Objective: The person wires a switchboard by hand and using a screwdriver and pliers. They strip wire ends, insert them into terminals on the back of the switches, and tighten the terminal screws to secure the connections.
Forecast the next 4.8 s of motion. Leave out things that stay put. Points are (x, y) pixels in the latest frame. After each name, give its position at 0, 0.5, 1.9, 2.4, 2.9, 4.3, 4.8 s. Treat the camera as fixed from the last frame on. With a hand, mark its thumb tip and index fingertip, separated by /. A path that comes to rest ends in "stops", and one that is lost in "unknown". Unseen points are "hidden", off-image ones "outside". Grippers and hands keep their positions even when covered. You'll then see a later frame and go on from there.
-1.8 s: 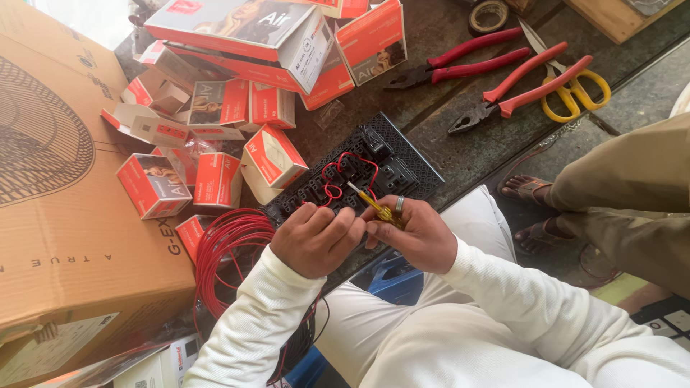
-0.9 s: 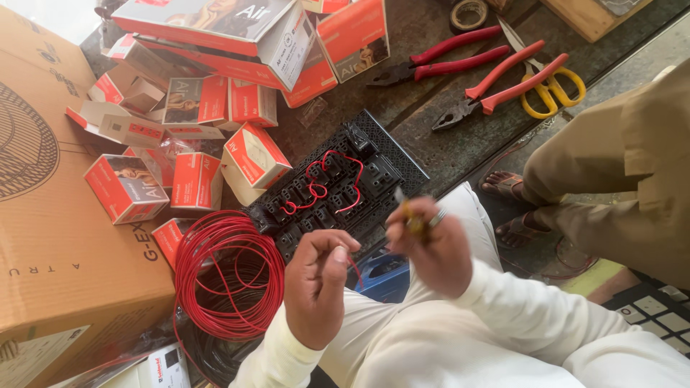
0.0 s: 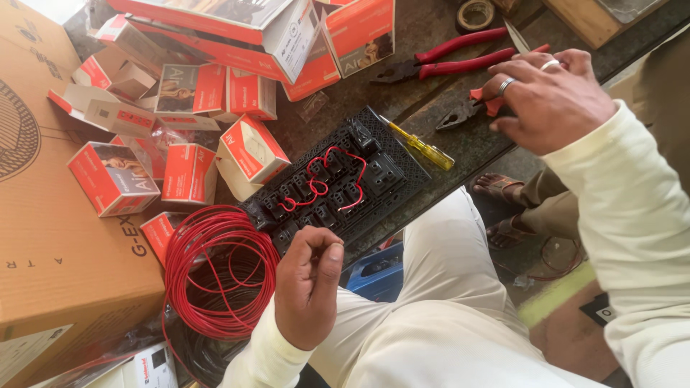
pliers with orange-red handles: (487, 100) (485, 79) (407, 285) (404, 286) (405, 288) (417, 292) (415, 288)
left hand: (336, 250)/(340, 247) (334, 250)/(342, 246) (358, 271)/(357, 271) (365, 275)/(360, 278) (366, 275)/(360, 277) (377, 284)/(371, 280) (372, 280)/(367, 280)
right hand: (497, 128)/(488, 97) (484, 107)/(488, 83) (427, 315)/(394, 291) (418, 318)/(409, 306) (418, 315)/(409, 297) (416, 307)/(412, 295) (412, 305)/(419, 298)

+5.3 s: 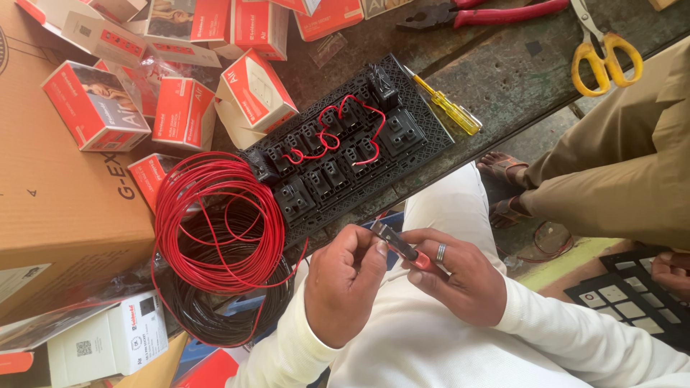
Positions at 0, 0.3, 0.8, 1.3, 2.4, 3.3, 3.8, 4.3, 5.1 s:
pliers with orange-red handles: (418, 259) (418, 259) (417, 259) (419, 260) (502, 198) (516, 13) (518, 10) (511, 15) (511, 15)
short red wire piece: (374, 224) (371, 227) (372, 229) hidden (381, 242) (381, 218) (377, 216) (365, 211) (370, 207)
left hand: (382, 247)/(380, 253) (380, 247)/(378, 253) (380, 249)/(376, 257) (382, 248)/(378, 259) (375, 249)/(372, 256) (364, 218)/(362, 221) (356, 204)/(354, 205) (350, 213)/(360, 205) (353, 217)/(351, 211)
right hand: (415, 273)/(413, 267) (415, 273)/(407, 262) (413, 275)/(415, 266) (416, 270)/(405, 257) (486, 211)/(483, 176) (487, 46)/(517, 20) (515, 13)/(533, 2) (370, 220)/(370, 206) (389, 214)/(382, 201)

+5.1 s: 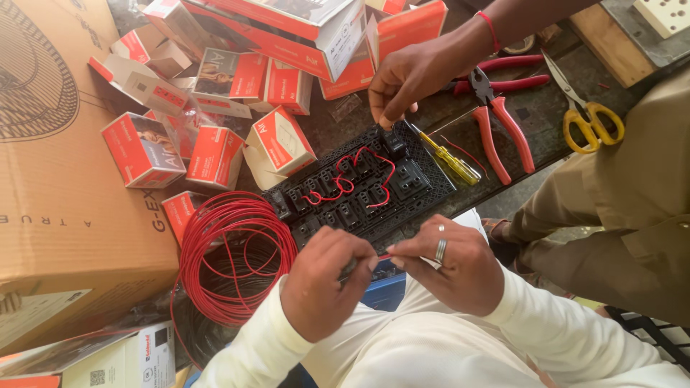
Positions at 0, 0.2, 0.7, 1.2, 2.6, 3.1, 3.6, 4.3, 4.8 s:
short red wire piece: (384, 255) (387, 224) (383, 209) (382, 210) (380, 224) (386, 228) (384, 236) stops
left hand: (367, 264)/(367, 259) (352, 225)/(350, 221) (358, 219)/(370, 196) (361, 217)/(370, 201) (355, 214)/(350, 209) (355, 227)/(361, 210) (360, 222)/(353, 222) (365, 229)/(363, 213) (351, 229)/(364, 216)
right hand: (400, 262)/(395, 250) (400, 230)/(399, 221) (391, 219)/(392, 214) (390, 218)/(390, 211) (370, 221)/(366, 207) (375, 220)/(374, 213) (381, 229)/(374, 216) stops

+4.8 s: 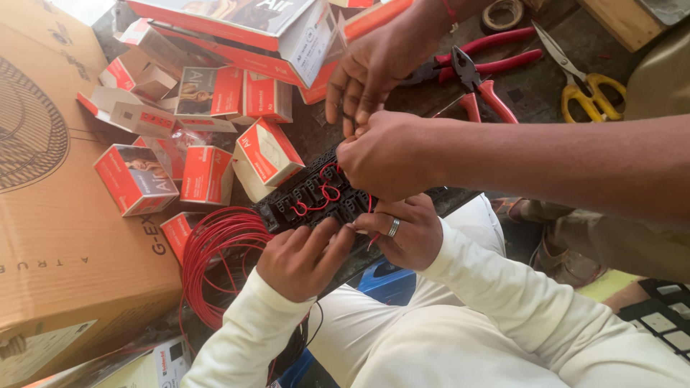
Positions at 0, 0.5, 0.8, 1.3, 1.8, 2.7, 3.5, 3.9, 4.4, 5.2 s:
short red wire piece: (372, 239) (370, 237) (369, 242) (370, 239) (373, 244) (361, 238) (351, 231) (354, 232) (359, 237) (369, 218)
left hand: (334, 237)/(345, 224) (339, 231)/(341, 217) (345, 230)/(343, 233) (336, 238)/(346, 226) (346, 232)/(343, 228) (331, 230)/(326, 221) (334, 234)/(329, 220) (335, 232)/(329, 220) (331, 227)/(323, 220) (315, 218)/(312, 216)
right hand: (371, 231)/(360, 224) (366, 229)/(357, 219) (369, 237)/(359, 225) (369, 228)/(360, 224) (366, 234)/(355, 223) (365, 228)/(349, 218) (356, 133)/(346, 130) (363, 146)/(354, 141) (362, 227)/(349, 216) (377, 217)/(381, 212)

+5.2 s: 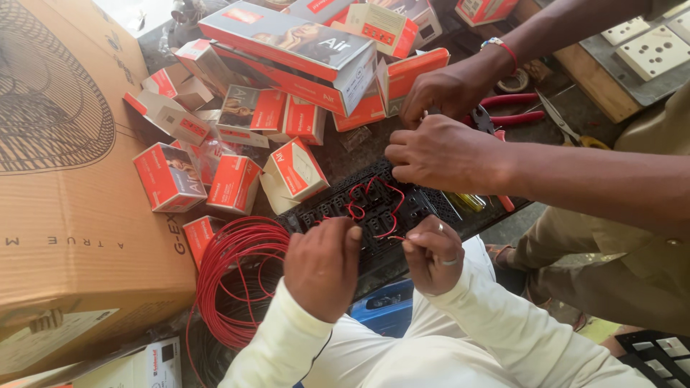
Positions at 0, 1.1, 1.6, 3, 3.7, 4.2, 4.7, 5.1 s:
short red wire piece: (400, 238) (410, 264) (417, 240) (413, 256) (418, 252) (417, 256) (426, 257) (427, 259)
left hand: (355, 231)/(352, 229) (391, 273)/(397, 257) (368, 237)/(375, 223) (374, 246)/(384, 233) (375, 246)/(382, 235) (375, 254)/(386, 238) (380, 254)/(389, 240) (382, 253)/(391, 240)
right hand: (405, 239)/(415, 233) (423, 277)/(416, 262) (402, 244)/(409, 237) (394, 250)/(399, 247) (390, 247)/(394, 242) (390, 252)/(397, 247) (395, 248)/(403, 244) (398, 247)/(405, 247)

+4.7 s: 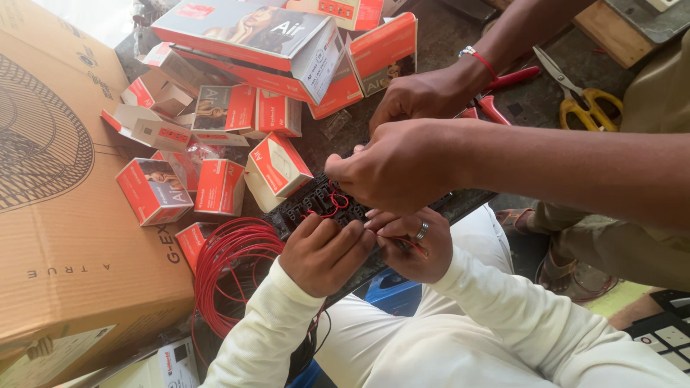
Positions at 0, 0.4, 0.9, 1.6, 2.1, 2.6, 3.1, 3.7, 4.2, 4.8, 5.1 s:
short red wire piece: (411, 244) (412, 245) (415, 246) (404, 250) (402, 260) (401, 269) (404, 259) (406, 262) (405, 255) stops
left hand: (361, 245)/(368, 230) (364, 244)/(369, 231) (363, 248)/(370, 231) (360, 244)/(366, 228) (356, 237)/(349, 239) (345, 241)/(346, 241) (349, 247)/(360, 237) (361, 236)/(358, 240) (349, 242)/(359, 231) (351, 249)/(356, 232) (358, 240)/(352, 227)
right hand: (381, 235)/(385, 232) (383, 235)/(387, 235) (377, 237)/(387, 236) (373, 240)/(370, 230) (371, 243)/(365, 238) (374, 240)/(365, 238) (374, 237)/(369, 238) (383, 231)/(373, 229) stops

